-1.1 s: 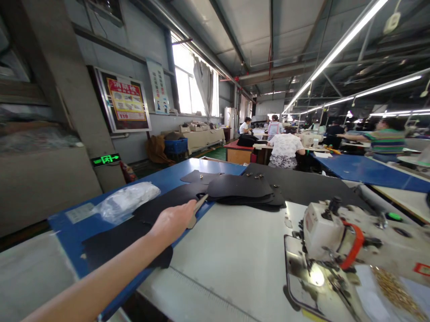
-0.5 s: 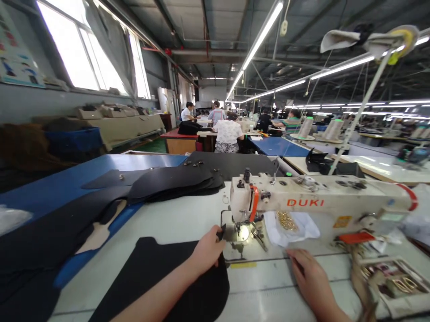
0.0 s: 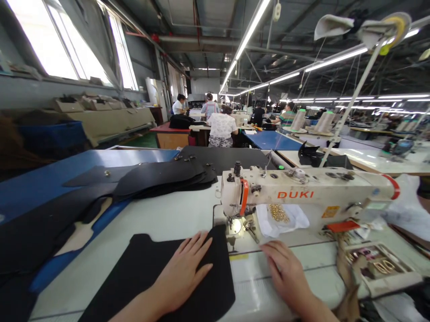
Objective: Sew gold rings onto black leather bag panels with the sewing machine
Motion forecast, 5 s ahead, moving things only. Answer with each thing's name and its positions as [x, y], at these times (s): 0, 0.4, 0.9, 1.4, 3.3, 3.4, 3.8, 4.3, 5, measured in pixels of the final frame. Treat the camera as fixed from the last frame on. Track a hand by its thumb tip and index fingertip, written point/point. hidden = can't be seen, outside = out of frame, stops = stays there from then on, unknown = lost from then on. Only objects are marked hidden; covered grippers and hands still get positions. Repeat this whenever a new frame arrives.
black leather bag panel: [158, 279] [145, 303] hidden hidden [162, 296] [161, 297] [157, 294] [181, 274] [213, 254]
small black leather tab: hidden hidden hidden hidden hidden hidden hidden [267, 213] [252, 243]
left hand: [208, 264]/[212, 240] [203, 268]/[209, 243] [32, 257]/[27, 244] [65, 257]/[74, 246] [216, 264]/[222, 243] [215, 265]/[222, 244] [215, 264]/[222, 244] [228, 260]/[234, 242] [250, 246]/[250, 244]
right hand: [269, 258]/[256, 250] [227, 272]/[218, 268] unknown

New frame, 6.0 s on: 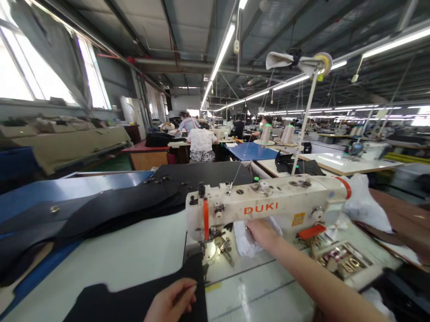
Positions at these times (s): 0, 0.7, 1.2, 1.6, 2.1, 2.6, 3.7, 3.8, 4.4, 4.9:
small black leather tab: hidden hidden hidden [213, 283] [209, 289] [198, 310] [197, 321] outside [197, 314] [199, 314]
small gold ring: hidden [249, 244] [237, 257] [221, 275] [213, 290] [201, 310] [198, 319] [197, 321] [196, 320] [198, 312]
left hand: [197, 287]/[198, 291] [197, 288]/[199, 288] [203, 287]/[206, 290] [210, 289]/[214, 293] [207, 296]/[211, 302] [200, 314]/[198, 314] outside outside outside/[194, 315] [195, 321]/[195, 320]
right hand: [252, 231]/[249, 235] [252, 242]/[251, 239] [240, 258]/[241, 255] [223, 274]/[224, 276] [214, 291]/[215, 291] [203, 309]/[205, 307] outside/[199, 315] outside [204, 320]/outside [204, 318]/[206, 303]

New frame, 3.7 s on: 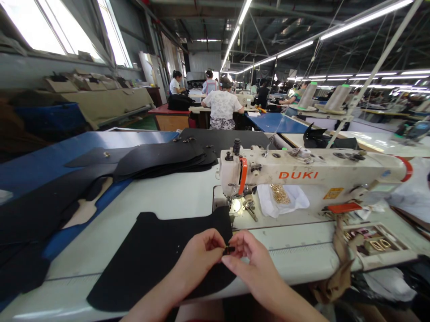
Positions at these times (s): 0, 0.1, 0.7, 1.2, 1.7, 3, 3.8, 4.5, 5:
black leather bag panel: [165, 256] [165, 256] [165, 256] [165, 256] [165, 256] [165, 256] [171, 258] [171, 256] [175, 254]
small black leather tab: [228, 250] [227, 251] [229, 246] [229, 246] [229, 246] [228, 239] [227, 219] stops
small gold ring: [228, 250] [227, 251] [228, 249] [229, 245] [228, 248] [222, 240] hidden hidden hidden
left hand: [225, 253]/[223, 252] [223, 253]/[221, 253] [229, 252]/[226, 246] [227, 250]/[226, 249] [229, 249]/[228, 251] [220, 228]/[222, 225] [222, 222]/[226, 219] [225, 219]/[227, 224] [225, 218]/[226, 225]
right hand: [225, 259]/[229, 247] [226, 262]/[229, 252] [234, 251]/[234, 254] [234, 250]/[235, 240] [234, 250]/[229, 246] [230, 241]/[229, 245] [225, 220]/[228, 220] [229, 219]/[227, 222] [233, 250]/[227, 238]

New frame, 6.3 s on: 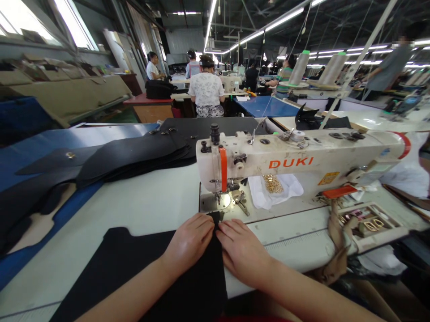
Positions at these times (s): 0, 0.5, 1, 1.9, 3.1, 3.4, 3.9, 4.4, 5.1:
black leather bag panel: [144, 277] [144, 278] [143, 280] [144, 277] [140, 279] [141, 280] [140, 280] [154, 250] [160, 240]
small black leather tab: [216, 223] [216, 222] [217, 223] [217, 224] [217, 222] [217, 222] [217, 223] [218, 204] [219, 203]
left hand: [213, 227]/[217, 231] [214, 227]/[217, 231] [215, 229]/[215, 235] [215, 229]/[217, 231] [217, 229]/[220, 231] [215, 231]/[219, 229] [212, 237]/[218, 228] [216, 212]/[220, 209] [216, 211]/[221, 205]
right hand: [220, 250]/[215, 234] [221, 250]/[214, 234] [221, 252]/[214, 238] [220, 252]/[214, 240] [221, 246]/[215, 233] [219, 246]/[215, 232] [220, 241]/[215, 233] [223, 215]/[219, 212] [222, 216]/[220, 214]

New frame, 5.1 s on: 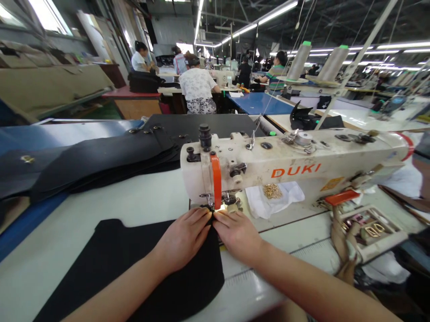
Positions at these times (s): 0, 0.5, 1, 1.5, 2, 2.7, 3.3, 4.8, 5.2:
right hand: [216, 230]/[214, 228] [217, 227]/[216, 227] [217, 227]/[216, 228] [220, 209]/[217, 209] [218, 205]/[215, 205] [222, 204]/[221, 205] [217, 207]/[215, 207] [228, 211]/[226, 212] [216, 243]/[213, 233]

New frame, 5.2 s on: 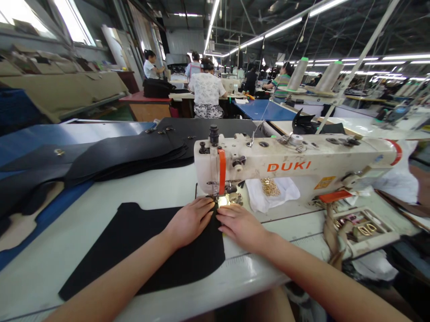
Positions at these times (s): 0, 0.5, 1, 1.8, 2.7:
black leather bag panel: [148, 248] [149, 247] [150, 247] [150, 245] [126, 289]
small black leather tab: [216, 205] [215, 205] [216, 204] [215, 203] [208, 229]
left hand: [212, 213]/[217, 206] [212, 213]/[216, 205] [212, 212]/[216, 205] [213, 210]/[216, 203] [198, 243]/[207, 233]
right hand: [218, 230]/[215, 221] [217, 227]/[216, 221] [218, 224]/[217, 221] [218, 222]/[217, 219] [213, 256]/[206, 252]

